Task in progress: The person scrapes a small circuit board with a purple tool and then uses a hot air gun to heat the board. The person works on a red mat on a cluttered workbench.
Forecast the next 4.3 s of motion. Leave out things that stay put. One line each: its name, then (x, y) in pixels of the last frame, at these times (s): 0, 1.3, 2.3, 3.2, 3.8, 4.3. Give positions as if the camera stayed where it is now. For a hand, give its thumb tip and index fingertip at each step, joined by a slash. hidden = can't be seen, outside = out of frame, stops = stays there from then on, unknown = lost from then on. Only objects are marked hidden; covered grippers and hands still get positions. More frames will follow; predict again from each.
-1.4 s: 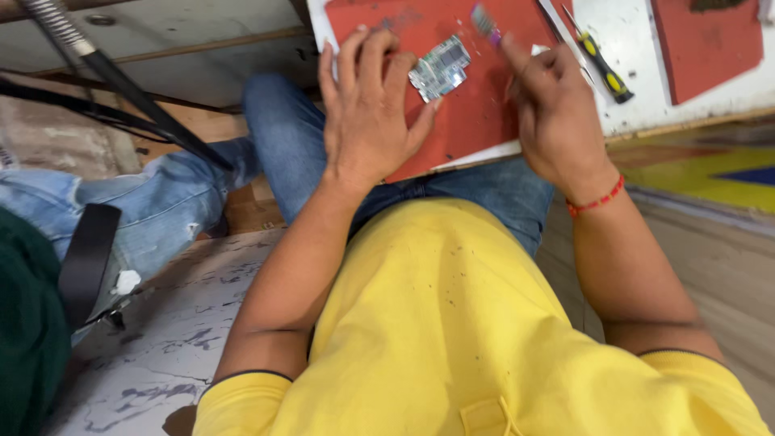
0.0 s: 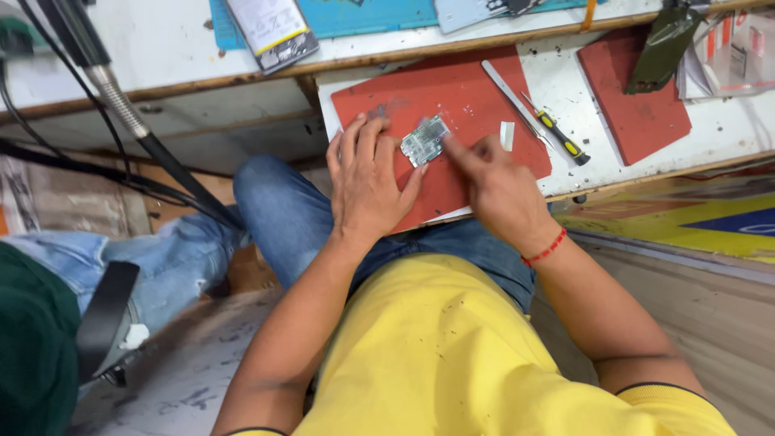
purple toothbrush: (446, 137) (438, 154) (449, 137) (441, 170) (442, 139) (446, 132)

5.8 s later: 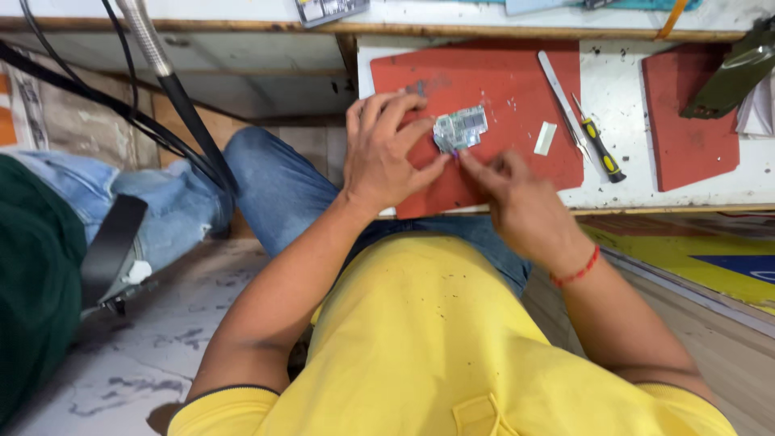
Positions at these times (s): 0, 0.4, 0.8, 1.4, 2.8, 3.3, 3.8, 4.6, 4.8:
purple toothbrush: (457, 151) (438, 121) (448, 148) (487, 112) (486, 132) (486, 118) (478, 124) (489, 119) (487, 134)
left hand: (441, 158)/(430, 122) (439, 158)/(426, 109) (440, 155)/(427, 104) (443, 155)/(431, 120) (447, 156)/(437, 120) (446, 157)/(434, 122) (445, 155)/(435, 123) (446, 154)/(435, 119) (446, 165)/(438, 126)
right hand: (509, 179)/(476, 141) (481, 183)/(456, 138) (487, 185)/(461, 143) (503, 175)/(485, 132) (504, 183)/(491, 129) (505, 171)/(489, 127) (502, 171)/(490, 129) (505, 176)/(487, 134) (496, 187)/(480, 142)

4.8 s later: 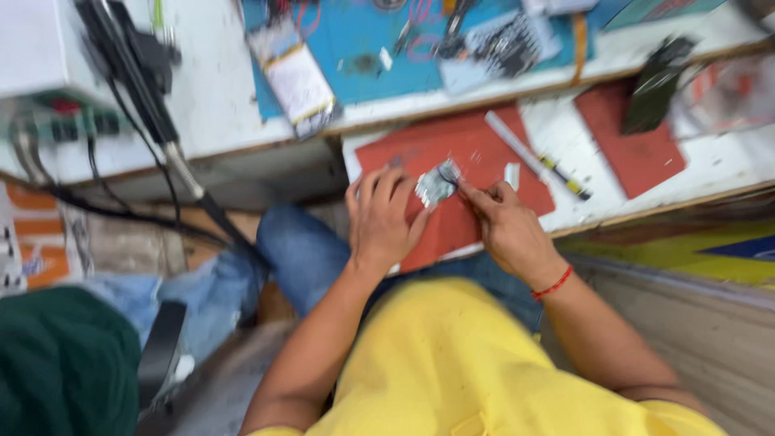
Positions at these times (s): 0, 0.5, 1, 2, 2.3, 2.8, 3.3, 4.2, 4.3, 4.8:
purple toothbrush: (457, 183) (448, 176) (446, 165) (447, 178) (438, 188) (455, 178) (432, 197) (437, 195) (437, 193) (430, 194)
right hand: (477, 226)/(452, 191) (476, 220)/(450, 189) (479, 214)/(451, 178) (480, 205)/(453, 171) (476, 208)/(447, 178) (486, 212)/(462, 172) (471, 222)/(440, 188) (476, 219)/(446, 190) (471, 221)/(445, 190) (466, 217)/(437, 184)

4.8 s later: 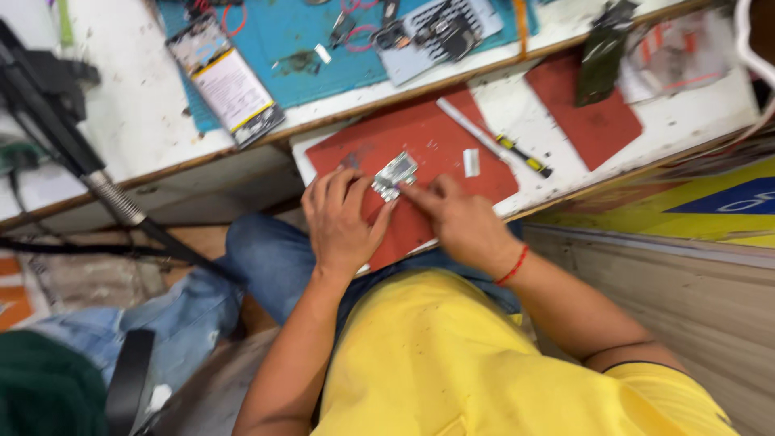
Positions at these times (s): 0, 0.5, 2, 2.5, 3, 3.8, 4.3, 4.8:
purple toothbrush: (397, 187) (406, 174) hidden hidden (390, 209) (397, 197) (394, 207) (387, 209)
small green circuit board: (395, 174) (397, 177) hidden hidden hidden (385, 192) (389, 183) (392, 181)
left hand: (392, 205)/(370, 181) (328, 153)/(279, 139) (560, 11)/(559, 11) (592, 27)/(587, 23) (394, 145)/(387, 121) (386, 211)/(372, 180) (389, 213)/(377, 177) (387, 205)/(366, 173)
right hand: (436, 207)/(403, 175) (437, 192)/(415, 166) (435, 193)/(428, 176) (440, 196)/(431, 183) (439, 214)/(403, 181) (443, 214)/(410, 181) (441, 229)/(408, 200) (442, 216)/(405, 190)

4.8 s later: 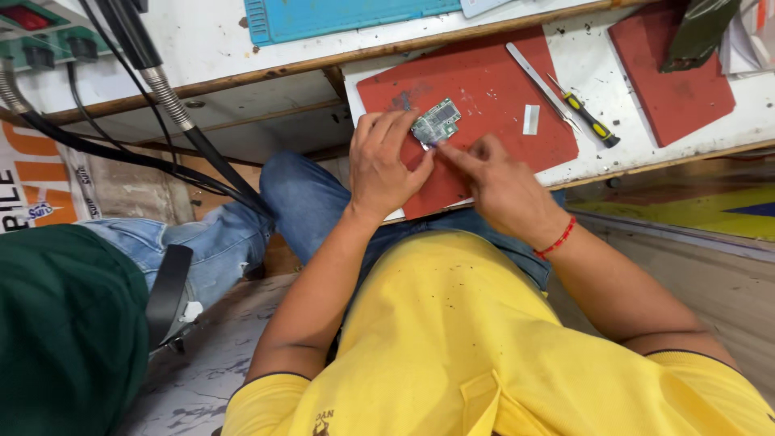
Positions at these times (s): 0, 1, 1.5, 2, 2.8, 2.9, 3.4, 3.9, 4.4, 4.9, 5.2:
purple toothbrush: (432, 144) (447, 118) (427, 122) (423, 108) (398, 126) (395, 115) (512, 91) stops
small green circuit board: (436, 124) (430, 115) (419, 114) (418, 108) (416, 98) (417, 104) (425, 111) stops
black hot air gun with hose: (128, 30) (128, 30) hidden hidden hidden hidden hidden (187, 70) (441, 132) (323, 152) (334, 130)
left hand: (427, 148)/(412, 109) (421, 143)/(406, 103) (412, 135)/(398, 104) unknown
right hand: (483, 166)/(449, 133) (488, 159)/(456, 123) (478, 144)/(447, 111) (481, 144)/(439, 113) (466, 139)/(422, 110) (456, 135)/(411, 103) (539, 105)/(545, 65) (498, 135)/(530, 96) (447, 149)/(463, 118) (541, 61)/(469, 62) (467, 99)/(446, 75)

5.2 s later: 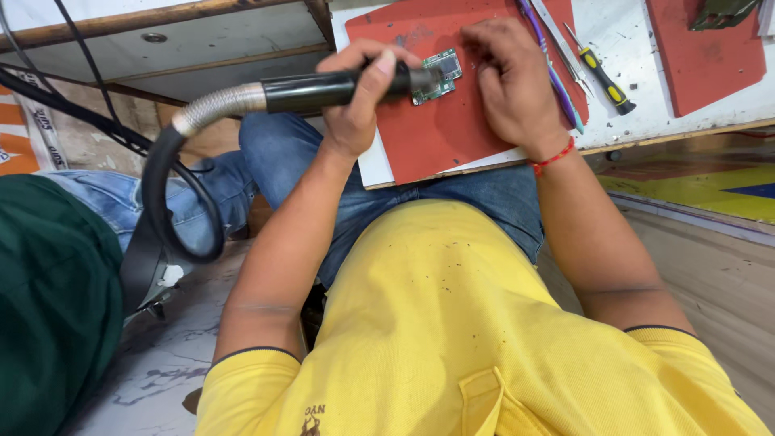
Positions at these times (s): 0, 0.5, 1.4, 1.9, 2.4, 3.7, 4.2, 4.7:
black hot air gun with hose: (339, 87) (331, 102) (342, 112) (341, 109) (346, 105) (343, 107) (344, 111) (328, 109)
left hand: (380, 54)/(399, 58) (382, 69)/(397, 61) (388, 81)/(401, 65) (390, 83)/(403, 70) (397, 85)/(408, 68) (393, 80)/(404, 61) (394, 82)/(403, 62) (382, 81)/(395, 66)
right hand: (490, 63)/(470, 33) (470, 77)/(456, 45) (466, 81)/(459, 42) (466, 78)/(460, 40) (469, 79)/(460, 47) (474, 72)/(469, 38) (471, 71)/(467, 40) (468, 77)/(464, 46)

